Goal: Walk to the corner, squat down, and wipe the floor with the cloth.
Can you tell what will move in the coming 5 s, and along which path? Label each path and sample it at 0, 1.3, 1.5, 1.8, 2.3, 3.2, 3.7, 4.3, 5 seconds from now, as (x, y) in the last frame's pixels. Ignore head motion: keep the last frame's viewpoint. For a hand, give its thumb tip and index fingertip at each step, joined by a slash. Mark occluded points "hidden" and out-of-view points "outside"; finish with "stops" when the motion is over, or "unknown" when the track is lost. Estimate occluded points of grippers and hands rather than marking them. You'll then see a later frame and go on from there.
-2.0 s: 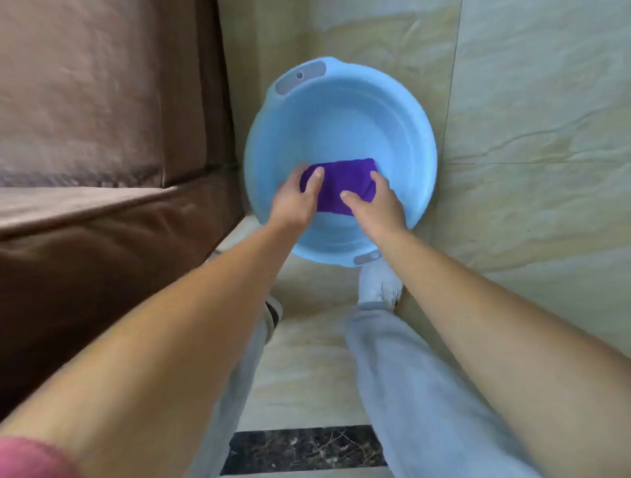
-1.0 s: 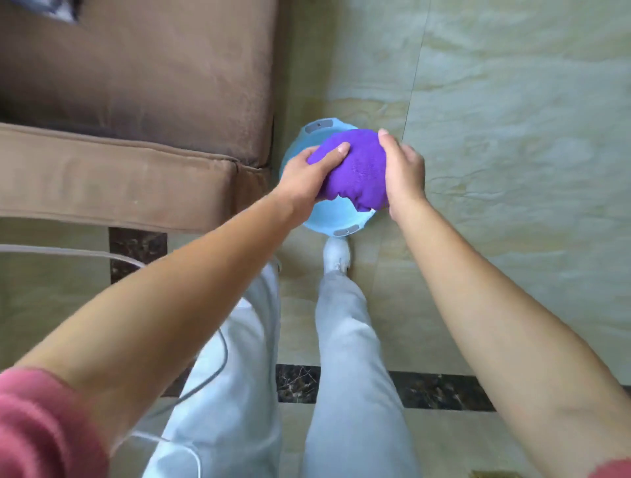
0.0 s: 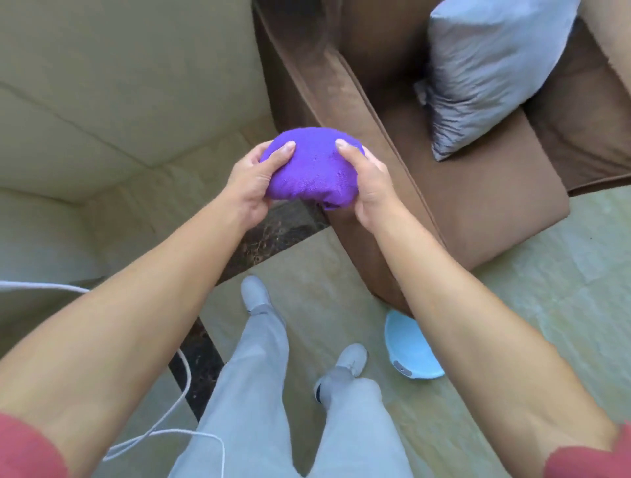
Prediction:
purple cloth: (314, 166) (236, 148) (236, 143) (256, 128) (196, 160) (100, 204) (89, 212) (110, 250) (113, 288)
left hand: (294, 148)/(291, 146) (213, 153)/(209, 151) (202, 180)/(195, 172) (190, 193)/(176, 183) (186, 209)/(168, 200) (160, 254)/(132, 255) (172, 275)/(143, 276) (169, 300)/(147, 305) (137, 317)/(120, 327)
right hand: (334, 148)/(333, 147) (241, 135)/(252, 124) (229, 160)/(229, 149) (248, 136)/(256, 125) (183, 175)/(186, 158) (106, 218)/(93, 209) (99, 226)/(86, 217) (124, 255)/(105, 256) (122, 302)/(106, 300)

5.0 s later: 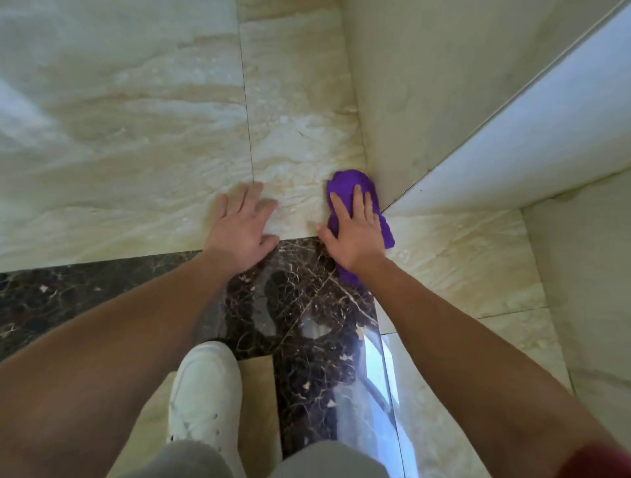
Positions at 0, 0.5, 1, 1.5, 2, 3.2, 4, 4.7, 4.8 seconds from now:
purple cloth: (356, 217) (340, 143) (327, 71) (319, 11) outside (329, 89) (344, 189) (487, 239) (514, 250)
left hand: (278, 237)/(273, 199) (252, 160)/(241, 130) (233, 90)/(223, 69) (211, 54)/(198, 27) (211, 56)/(197, 26) (210, 57)/(196, 27) (261, 170)/(252, 141) (345, 281)/(330, 213) (345, 283)/(332, 214)
right hand: (322, 223)/(335, 193) (317, 146)/(327, 119) (309, 73)/(314, 46) (306, 4)/outside outside (308, 94)/(315, 79) (323, 209)/(317, 186) (466, 256)/(460, 250) (491, 258)/(487, 238)

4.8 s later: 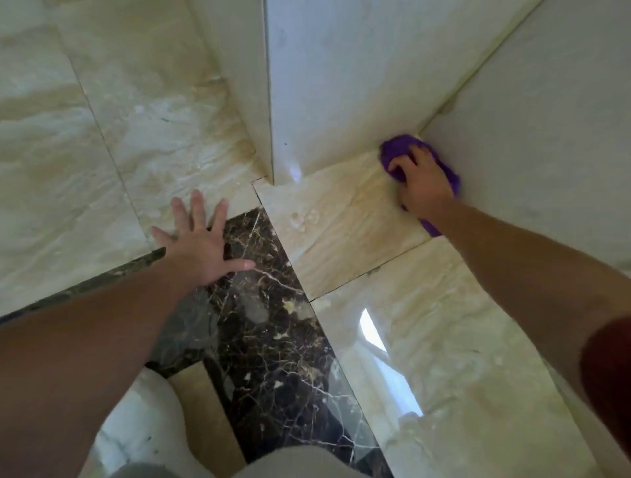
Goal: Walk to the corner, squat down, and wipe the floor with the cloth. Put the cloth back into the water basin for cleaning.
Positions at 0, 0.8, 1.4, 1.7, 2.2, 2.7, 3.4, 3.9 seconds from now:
purple cloth: (419, 177) (484, 299) (531, 394) outside hidden hidden hidden hidden
left hand: (256, 265)/(223, 198) (379, 352)/(392, 292) (388, 355)/(401, 298) (603, 379)/(542, 392) unknown
right hand: (401, 192)/(393, 173) (463, 312)/(458, 277) (514, 395)/(511, 365) outside/(612, 437) unknown

